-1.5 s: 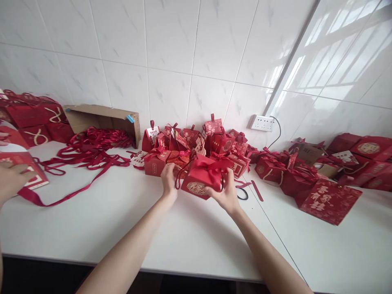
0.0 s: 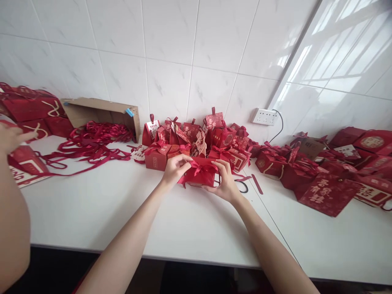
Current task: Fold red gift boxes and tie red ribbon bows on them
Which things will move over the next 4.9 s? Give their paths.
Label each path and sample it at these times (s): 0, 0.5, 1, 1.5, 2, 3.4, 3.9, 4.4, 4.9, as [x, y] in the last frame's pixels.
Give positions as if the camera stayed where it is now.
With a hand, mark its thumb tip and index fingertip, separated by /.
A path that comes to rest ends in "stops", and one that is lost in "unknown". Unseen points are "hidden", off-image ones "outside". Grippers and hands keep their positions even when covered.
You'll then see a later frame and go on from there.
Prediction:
red gift box with round gold emblem and bow: [201, 173] [198, 176] [199, 183] [197, 186] [196, 187] [197, 189] [204, 188] [199, 183] [200, 175]
right hand: [202, 187]/[211, 162] [202, 189]/[209, 164] [202, 191]/[206, 166] [217, 170]/[206, 167] [210, 170]/[210, 174] [206, 187]/[208, 166] [181, 159]/[184, 155] [197, 191]/[206, 165] [199, 191]/[209, 160]

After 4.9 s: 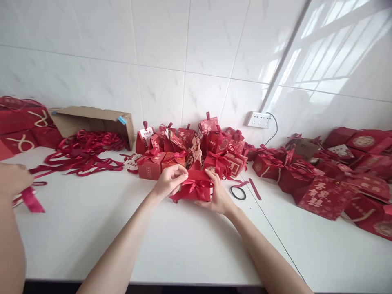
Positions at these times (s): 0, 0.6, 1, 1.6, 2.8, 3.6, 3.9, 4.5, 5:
red gift box with round gold emblem and bow: [196, 185] [195, 185] [196, 185] [199, 183] [205, 177] stops
left hand: [190, 176]/[186, 177] [190, 176]/[186, 174] [186, 172]/[184, 170] [192, 174]/[190, 176] [203, 192]/[204, 191] [202, 192]/[203, 190] [202, 191]/[203, 190] [194, 181]/[192, 183] [194, 180]/[191, 181]
right hand: [196, 202]/[205, 169] [197, 201]/[206, 168] [197, 199]/[207, 169] [195, 198]/[208, 167] [200, 191]/[221, 166] [201, 190]/[220, 166] stops

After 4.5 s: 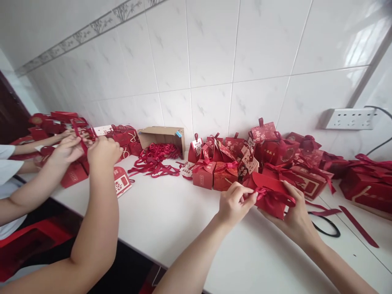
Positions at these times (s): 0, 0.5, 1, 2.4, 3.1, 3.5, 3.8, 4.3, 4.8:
red gift box with round gold emblem and bow: [271, 194] [268, 192] [267, 193] [268, 198] [263, 193] [265, 191] [264, 192] [269, 194] [257, 196]
left hand: [255, 193]/[252, 195] [256, 192]/[252, 192] [266, 201]/[264, 201] [265, 197]/[262, 197] [264, 198]/[259, 198] [268, 207]/[268, 207] [232, 174]/[231, 180] [230, 177]/[230, 182] [228, 177]/[228, 180]

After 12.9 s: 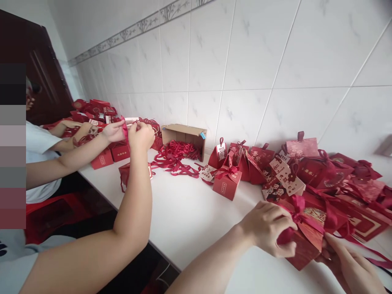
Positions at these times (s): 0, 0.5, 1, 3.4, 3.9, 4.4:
orange-red patterned gift box with ribbon: [303, 234] [300, 236] [294, 232] [285, 230] [304, 239] [304, 240]
left hand: [295, 244]/[293, 229] [279, 219]/[276, 215] [274, 213]/[269, 214] [141, 136]/[142, 135] [217, 167]/[224, 173] [290, 214]/[277, 207]
right hand: [326, 234]/[322, 253] [321, 233]/[323, 251] [322, 231]/[323, 251] [225, 173]/[229, 184] outside [318, 227]/[336, 246]

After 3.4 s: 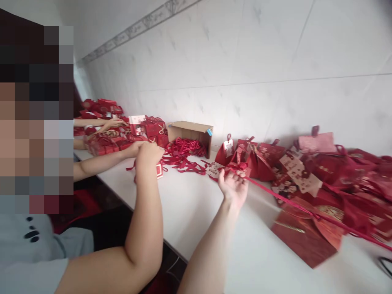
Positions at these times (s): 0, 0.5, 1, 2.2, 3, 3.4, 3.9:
orange-red patterned gift box with ribbon: [308, 233] [331, 243] [330, 245] outside outside outside outside
left hand: [153, 134]/[154, 133] [229, 165]/[237, 171] [313, 216]/[297, 207] outside outside/[346, 286] outside outside
right hand: [239, 170]/[243, 183] outside [348, 231]/[369, 254] outside outside outside outside

